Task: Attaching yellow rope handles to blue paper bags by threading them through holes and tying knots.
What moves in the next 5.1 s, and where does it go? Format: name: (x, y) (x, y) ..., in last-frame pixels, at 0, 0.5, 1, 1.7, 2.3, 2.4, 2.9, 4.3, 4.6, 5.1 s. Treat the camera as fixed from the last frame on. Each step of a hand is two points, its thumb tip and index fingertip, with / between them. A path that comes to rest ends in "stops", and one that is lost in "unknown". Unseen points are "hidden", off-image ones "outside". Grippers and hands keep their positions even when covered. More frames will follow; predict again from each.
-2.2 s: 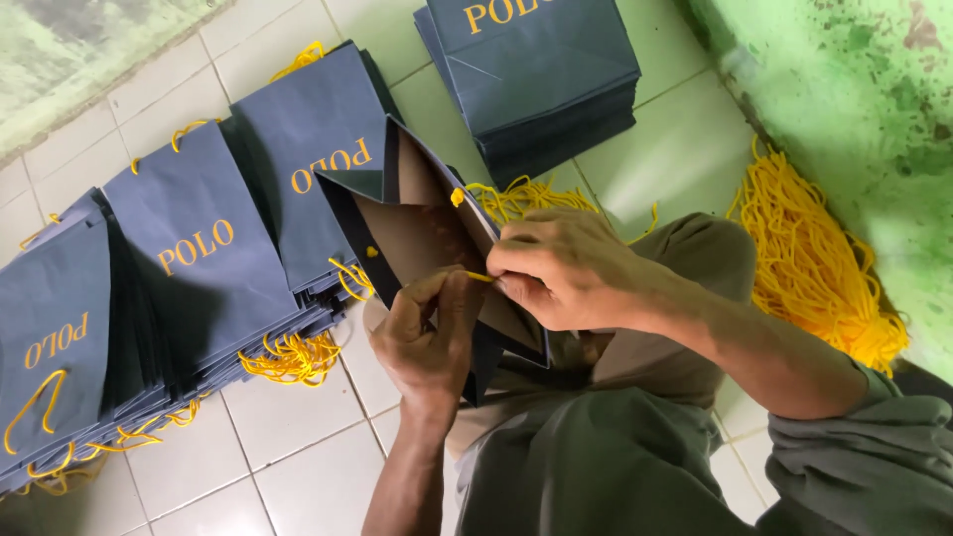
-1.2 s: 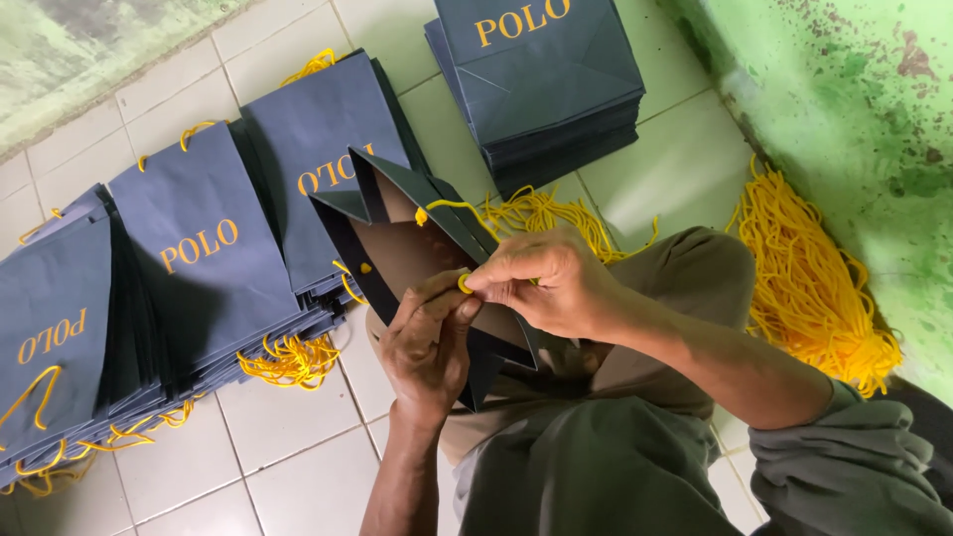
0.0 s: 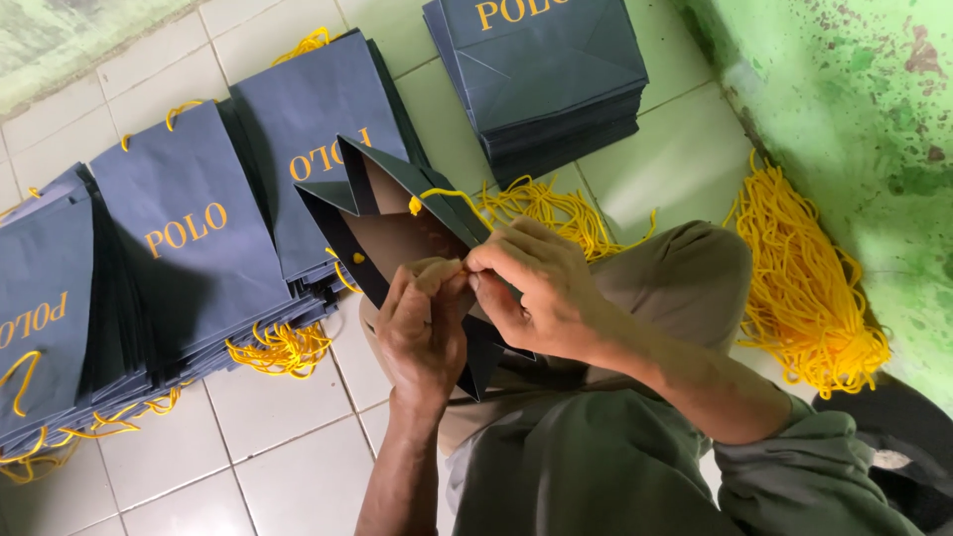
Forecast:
blue POLO paper bag: (402, 246) (399, 253) (400, 263) (408, 269) (425, 268) (424, 265) (426, 257) (456, 222) (433, 200) (386, 231)
yellow rope handle: (468, 264) (467, 279) (467, 296) (476, 293) (472, 301) (477, 305) (466, 289) (484, 176) (435, 183) (404, 217)
left hand: (457, 269)/(463, 268) (462, 281)/(465, 276) (473, 303)/(471, 300) (471, 297)/(476, 298) (454, 298)/(455, 313) (455, 307)/(459, 323) (441, 291)/(448, 302) (550, 348)/(422, 266) (439, 264)/(407, 235) (307, 305)/(282, 297)
right hand: (474, 265)/(464, 269) (469, 279)/(471, 282) (462, 296)/(463, 302) (483, 292)/(484, 287) (479, 299)/(485, 306) (485, 289)/(489, 298) (481, 289)/(491, 299) (489, 211)/(475, 159) (458, 264)/(433, 180) (520, 316)/(514, 264)

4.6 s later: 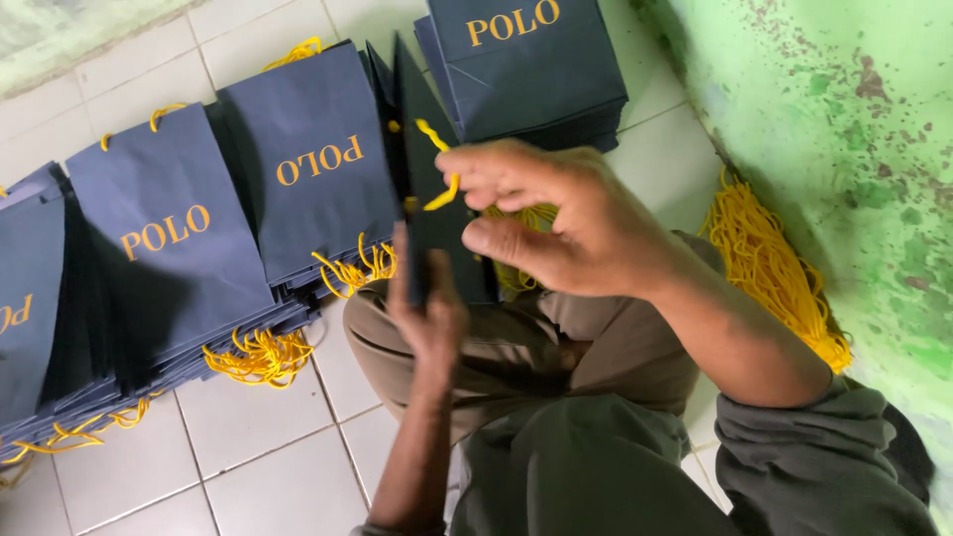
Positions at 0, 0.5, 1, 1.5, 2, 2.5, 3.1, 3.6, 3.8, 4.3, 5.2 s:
blue POLO paper bag: (432, 194) (384, 222) (609, 214) (478, 190) (420, 260) (276, 97) (323, 144) (323, 145) (329, 143) (329, 143) (318, 144)
yellow rope handle: (448, 167) (395, 210) (433, 278) (494, 380) (453, 349) (267, 195) (359, 260) stops
blue POLO paper bag: (524, 45) (524, 45) (524, 45) (524, 45) (524, 45) (524, 45) (524, 45) (524, 45) (524, 45) (524, 45) outside
left hand: (435, 257)/(404, 227) (303, 290)/(276, 281) (496, 398)/(430, 318) (429, 340)/(435, 331) (360, 309)/(361, 304) (166, 145)/(159, 139) (334, 247)/(324, 253) (317, 278)/(278, 251) (325, 283)/(304, 257) (340, 285)/(304, 261) (513, 257)/(520, 234)
right hand: (471, 245)/(450, 162) (509, 315)/(506, 262) (748, 240)/(755, 251) (548, 176)/(565, 109) (539, 265)/(545, 224) (404, 96)/(410, 44) (403, 176)/(408, 162) (402, 183)/(426, 162) (402, 183)/(432, 163) (394, 195)/(427, 171) (605, 86)/(635, 76)

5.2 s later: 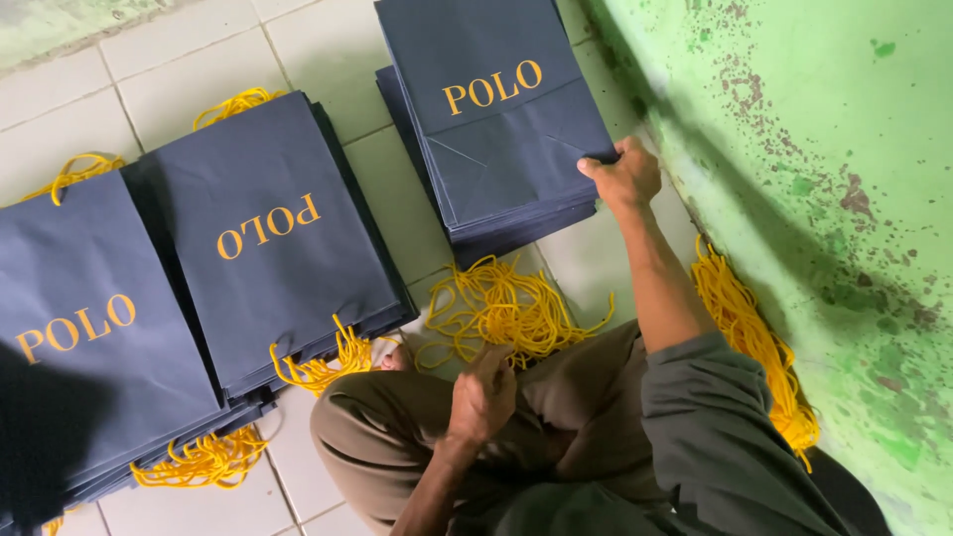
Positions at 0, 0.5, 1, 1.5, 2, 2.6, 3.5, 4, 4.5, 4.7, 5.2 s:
blue POLO paper bag: (494, 89) (556, 58) (540, 369) (578, 399) (567, 407) (431, 465) (310, 442) (426, 462) (453, 471) (458, 478) (467, 488)
yellow rope handle: hidden hidden hidden hidden hidden hidden hidden (551, 374) (500, 534) outside outside
left hand: (504, 373)/(512, 348) (516, 368)/(520, 358) (410, 323)/(414, 317) (429, 401)/(420, 369) (451, 424)/(424, 398) (332, 497)/(347, 489) (261, 529)/(263, 514) (443, 509)/(439, 506) outside/(484, 512) outside/(493, 521) outside/(510, 521)
right hand: (586, 165)/(614, 156) (701, 107)/(689, 108) (683, 385)/(695, 360) (722, 350)/(733, 316) (674, 352)/(685, 330) (547, 325)/(547, 312) (533, 257)/(538, 257) (560, 373)/(560, 373) (508, 524)/outside (514, 530)/outside outside

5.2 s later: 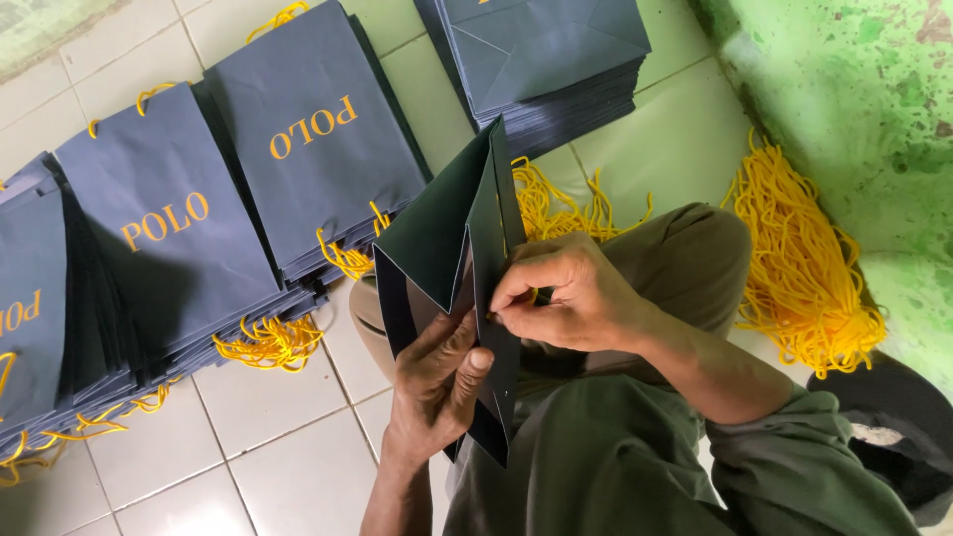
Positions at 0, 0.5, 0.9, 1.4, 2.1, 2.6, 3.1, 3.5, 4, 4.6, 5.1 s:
blue POLO paper bag: (454, 283) (460, 293) (449, 293) (447, 288) (478, 277) (467, 271) (467, 273) (460, 274) (451, 277) stops
yellow rope handle: (496, 313) hidden hidden hidden (506, 295) (496, 274) (497, 278) (479, 276) (480, 282) (477, 295) (472, 291)
left hand: (491, 352)/(491, 309) (478, 358)/(495, 323) (492, 343)/(492, 332) (478, 316)/(490, 313) (473, 289)/(487, 296) (492, 279)/(495, 277) (500, 289)/(503, 286) (486, 297)/(488, 291) (478, 291)/(481, 283) (476, 293)/(477, 304) (471, 292)/(479, 298)
right hand: (505, 319)/(498, 313) (516, 324)/(509, 322) (505, 326)/(497, 342) (499, 352)/(492, 317) (539, 280)/(533, 294) (518, 289)/(493, 285) (506, 284)/(493, 285) (501, 277)/(466, 278) (492, 276)/(479, 287) (489, 276)/(484, 296) (475, 279)/(479, 297)

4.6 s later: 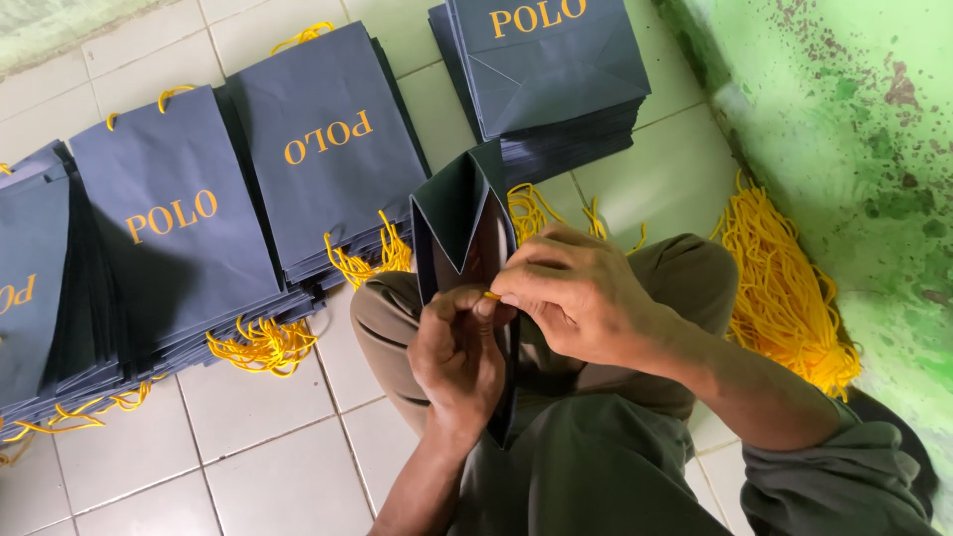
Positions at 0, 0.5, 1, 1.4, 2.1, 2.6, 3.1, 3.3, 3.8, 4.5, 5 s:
blue POLO paper bag: (465, 275) (461, 272) (460, 277) (456, 281) (457, 281) (460, 279) (437, 281) (428, 274) (415, 262) (460, 236) (434, 234)
yellow rope handle: (490, 295) (485, 292) (494, 306) (490, 301) (490, 312) (498, 300) (456, 280) (469, 275) (549, 249) (506, 278) (482, 262)
left hand: (487, 294)/(488, 305) (483, 294)/(489, 300) (496, 310)/(494, 307) (478, 304)/(486, 306) (514, 328)/(480, 283) (493, 320)/(485, 309) (477, 330)/(479, 293) (449, 317)/(463, 314) (423, 346)/(414, 361) (518, 356)/(533, 308) (483, 319)/(474, 299)
right hand: (504, 276)/(497, 295) (489, 279)/(491, 297) (488, 298)/(489, 307) (504, 291)/(502, 296) (527, 293)/(509, 302) (503, 278)/(515, 292) (493, 265)/(473, 251) (522, 298)/(512, 287) (712, 247)/(697, 228) (545, 359)/(543, 349) (612, 282)/(611, 268)

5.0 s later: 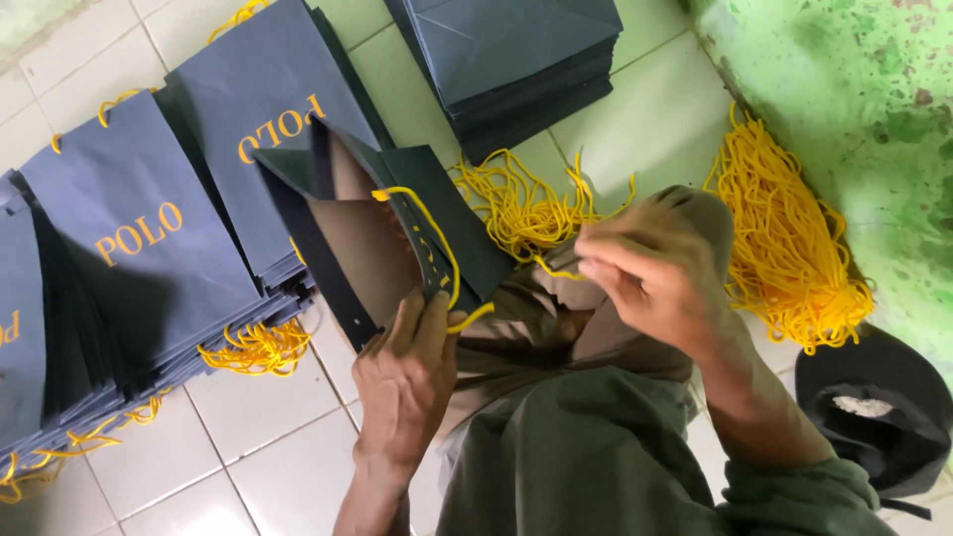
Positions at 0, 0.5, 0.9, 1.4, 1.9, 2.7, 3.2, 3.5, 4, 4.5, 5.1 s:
blue POLO paper bag: (387, 231) (377, 224) (375, 234) (366, 245) (364, 242) (364, 241) (367, 240) (373, 237) (374, 259) (372, 258) (384, 256)
yellow rope handle: (444, 253) (441, 242) (429, 240) (433, 223) (422, 225) (427, 228) (430, 232) (444, 225) (442, 232) (444, 218) (445, 226)
left hand: (452, 314)/(439, 295) (448, 326)/(442, 287) (456, 329)/(451, 320) (421, 346)/(401, 304) (413, 346)/(401, 307) (417, 359)/(409, 317) (433, 359)/(423, 317) (435, 357)/(431, 316) (421, 330)/(432, 322) (436, 304)/(445, 308) (436, 302)/(452, 308)
right hand: (583, 262)/(579, 248) (465, 320)/(459, 312) (453, 316)/(448, 294) (506, 297)/(506, 292) (429, 314)/(430, 307) (431, 316)/(429, 313) (439, 315)/(431, 311) (444, 306)/(438, 307) (451, 306)/(431, 305) (459, 300)/(446, 286) (468, 289)/(453, 280)

